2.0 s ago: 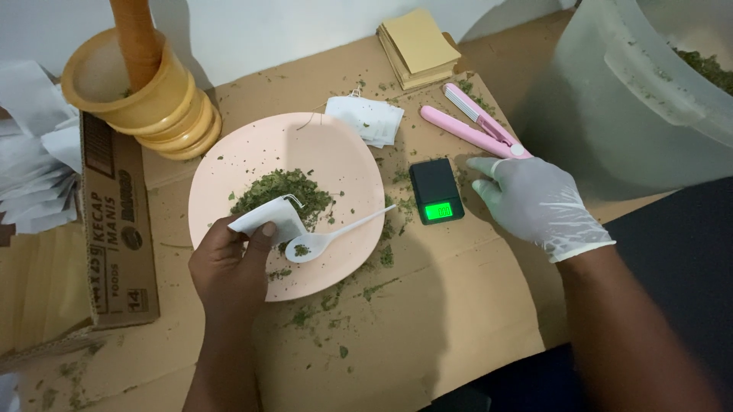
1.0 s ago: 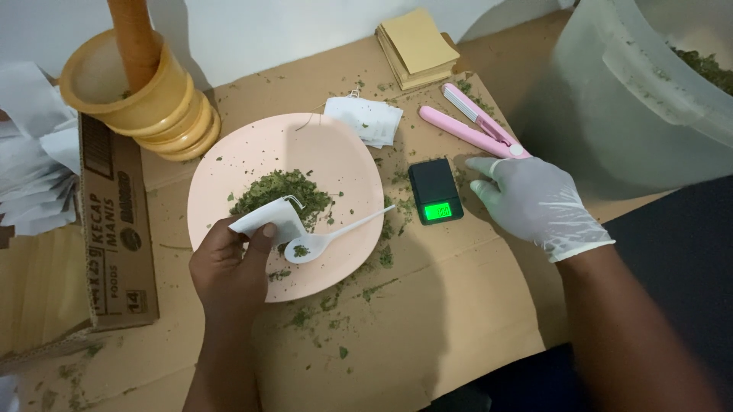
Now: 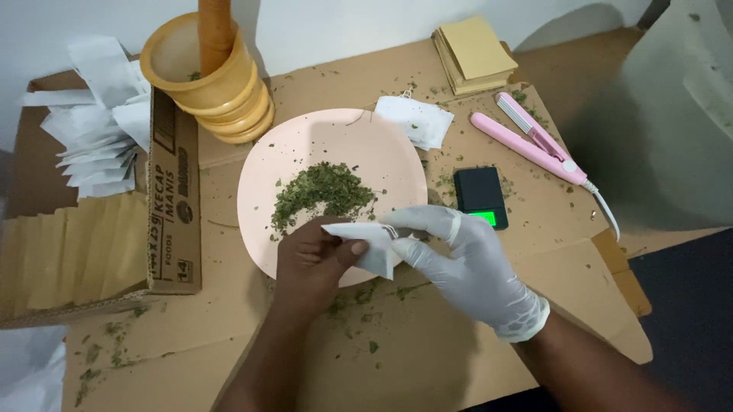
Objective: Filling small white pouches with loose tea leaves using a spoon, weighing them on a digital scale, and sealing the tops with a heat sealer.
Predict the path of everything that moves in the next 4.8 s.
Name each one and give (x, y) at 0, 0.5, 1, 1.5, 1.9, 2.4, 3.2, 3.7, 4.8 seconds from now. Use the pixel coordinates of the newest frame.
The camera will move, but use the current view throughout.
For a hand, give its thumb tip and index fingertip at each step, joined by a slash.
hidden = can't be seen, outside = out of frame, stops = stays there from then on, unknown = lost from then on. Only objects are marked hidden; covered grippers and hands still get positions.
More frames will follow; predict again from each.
white tea pouch: (368, 245) (358, 231) (363, 231) (362, 234) (369, 236) (371, 235) (390, 254) (454, 198) (476, 177)
left hand: (359, 239)/(354, 226) (347, 222)/(345, 227) (351, 231)/(360, 221) (348, 229)/(357, 214) (354, 231)/(362, 230) (353, 230)/(365, 217) (376, 243)/(384, 252) (355, 231)/(360, 215) (339, 227)/(344, 210)
right hand: (390, 241)/(381, 215) (388, 244)/(377, 232) (374, 256)/(374, 237) (430, 207)/(423, 190) (408, 223)/(408, 186) (341, 360)/(309, 346) (407, 235)/(401, 200) (474, 181)/(471, 146) (478, 159)/(480, 126)

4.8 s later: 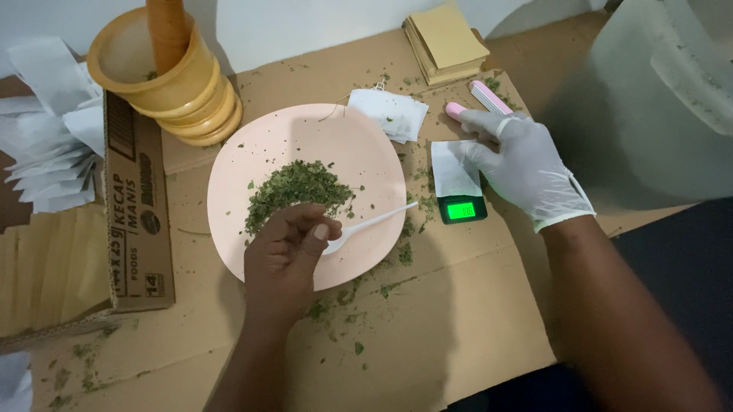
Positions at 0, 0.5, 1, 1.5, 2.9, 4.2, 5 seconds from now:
right hand: (455, 150)/(456, 116) (524, 107)/(523, 82) (546, 100)/(545, 74) (544, 101)/(542, 77) (541, 102)/(541, 77) (539, 104)/(535, 77) (456, 150)/(446, 125)

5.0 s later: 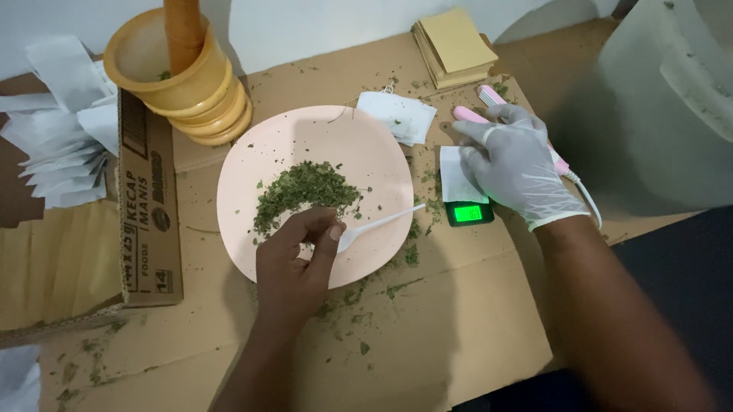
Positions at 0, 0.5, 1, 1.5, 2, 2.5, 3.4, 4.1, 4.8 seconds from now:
white tea pouch: (460, 174) (431, 166) (319, 224) (274, 211) (260, 206) (290, 214) (303, 213) (323, 205) (318, 207)
white plastic spoon: (366, 228) (366, 228) (359, 230) (352, 233) (361, 218) (354, 171) (363, 194) stops
left hand: (333, 227)/(333, 211) (332, 229)/(334, 212) (328, 232)/(314, 197) (251, 209)/(255, 205) (240, 206)/(244, 205) (271, 218)/(272, 205) (290, 224)/(277, 187) (301, 224)/(296, 202) (294, 220)/(291, 203)
right hand: (464, 154)/(455, 129) (461, 150)/(449, 115) (340, 208)/(326, 174) (361, 230)/(349, 207) (382, 225)/(375, 214) (370, 173)/(371, 161) (375, 194)/(373, 190) (374, 199)/(377, 190) (370, 200)/(374, 195)

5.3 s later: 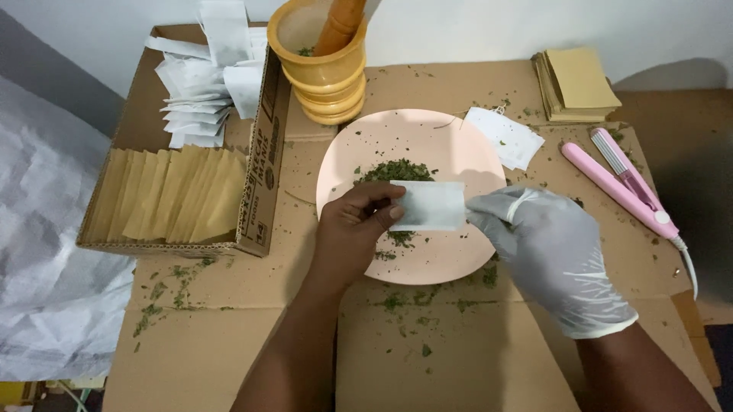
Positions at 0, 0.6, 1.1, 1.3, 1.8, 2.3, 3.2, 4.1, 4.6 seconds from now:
white tea pouch: (427, 206) (427, 206) (427, 205) (425, 202) (426, 200) (419, 197) (416, 197) (401, 181) (362, 167)
white plastic spoon: (466, 209) (466, 210) (466, 209) (467, 207) (465, 203) (464, 205) (465, 205) (484, 182) (464, 204)
left hand: (398, 209)/(400, 193) (398, 209)/(400, 192) (398, 208)/(400, 191) (397, 208)/(396, 191) (398, 209)/(399, 193) (392, 205)/(390, 190) (389, 204)/(387, 188) (379, 200)/(372, 167) (355, 184)/(350, 174)
right hand: (472, 214)/(471, 206) (470, 216)/(472, 207) (471, 214)/(468, 207) (474, 210)/(472, 206) (467, 209)/(464, 206) (472, 205)/(469, 205) (481, 208)/(477, 203) (506, 192)/(499, 180) (487, 213)/(476, 206)

